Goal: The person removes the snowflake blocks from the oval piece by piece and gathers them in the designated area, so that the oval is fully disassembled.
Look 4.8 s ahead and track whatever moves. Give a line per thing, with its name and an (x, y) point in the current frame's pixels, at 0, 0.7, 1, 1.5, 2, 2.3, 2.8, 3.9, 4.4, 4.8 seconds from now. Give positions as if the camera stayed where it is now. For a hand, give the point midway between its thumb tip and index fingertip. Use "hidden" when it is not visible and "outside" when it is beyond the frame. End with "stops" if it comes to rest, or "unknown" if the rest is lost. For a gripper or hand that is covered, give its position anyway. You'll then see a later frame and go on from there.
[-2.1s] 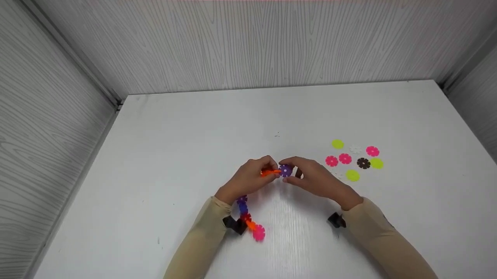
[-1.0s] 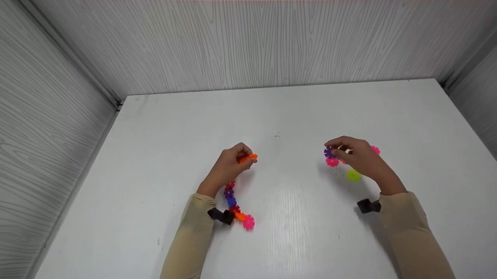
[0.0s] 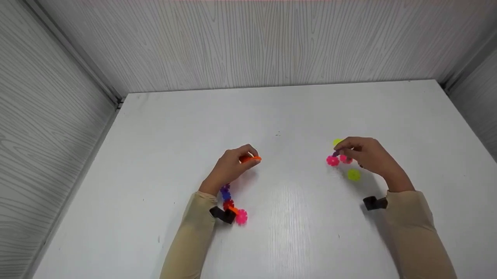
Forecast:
multicolored snowflake block chain: (225, 189) (223, 189) (224, 189) (229, 190) (230, 189) (227, 189) (229, 188) (241, 193) stops
purple snowflake block: (336, 153) (354, 146) (363, 145) (370, 159) (377, 169) (378, 173) stops
orange snowflake block: (256, 158) (258, 163) (259, 163) (258, 159) (258, 158) (259, 160) (261, 159) (266, 157) (279, 167) (285, 172)
orange snowflake block: (247, 160) (248, 165) (249, 165) (250, 163) (249, 163) (250, 164) (252, 163) (259, 163) (270, 169) (275, 173)
orange snowflake block: hidden hidden hidden hidden hidden hidden hidden (252, 167) (260, 170) (265, 172)
left hand: (256, 157) (254, 162) (253, 162) (253, 163) (253, 161) (254, 162) (253, 162) (259, 162) (269, 169) (274, 171)
right hand: (335, 147) (352, 139) (360, 139) (368, 152) (374, 162) (374, 165) (373, 167) (345, 148) (319, 156) (303, 161)

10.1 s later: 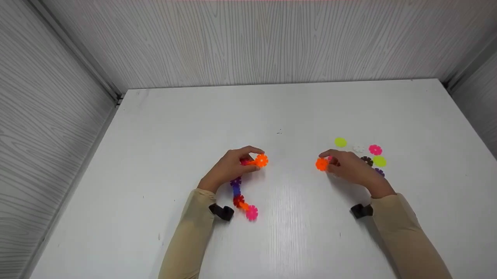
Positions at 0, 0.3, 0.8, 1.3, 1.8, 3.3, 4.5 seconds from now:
multicolored snowflake block chain: (236, 182) (236, 182) (243, 185) (252, 189) (255, 192) (258, 191) (259, 190)
orange snowflake block: (262, 160) (261, 161) (272, 165) (282, 170) (286, 172) (291, 174) (296, 174)
orange snowflake block: (252, 163) (253, 163) (264, 167) (272, 172) (276, 173) (281, 173) (285, 173)
left hand: (258, 158) (259, 159) (266, 163) (273, 167) (277, 170) (280, 172) (281, 173)
right hand: (321, 159) (320, 156) (308, 154) (291, 166) (285, 171) stops

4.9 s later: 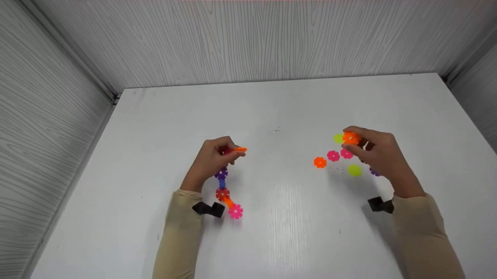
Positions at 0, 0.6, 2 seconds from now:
multicolored snowflake block chain: (221, 178) (235, 177) (236, 180)
orange snowflake block: (351, 139) (336, 143) (324, 142)
orange snowflake block: (241, 150) (255, 156) (257, 160)
left hand: (241, 153) (255, 155) (257, 160)
right hand: (336, 140) (327, 142) (319, 140)

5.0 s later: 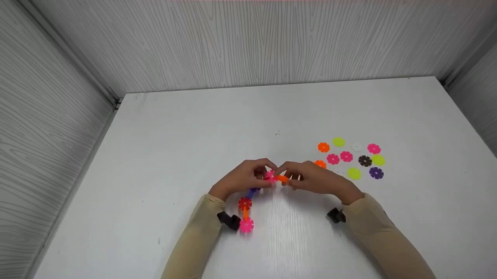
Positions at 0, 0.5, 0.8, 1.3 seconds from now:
orange snowflake block: (283, 179) (284, 172) (286, 170) (283, 165)
left hand: (274, 175) (275, 171) (274, 166) (274, 161)
right hand: (278, 176) (280, 172) (280, 168) (281, 162)

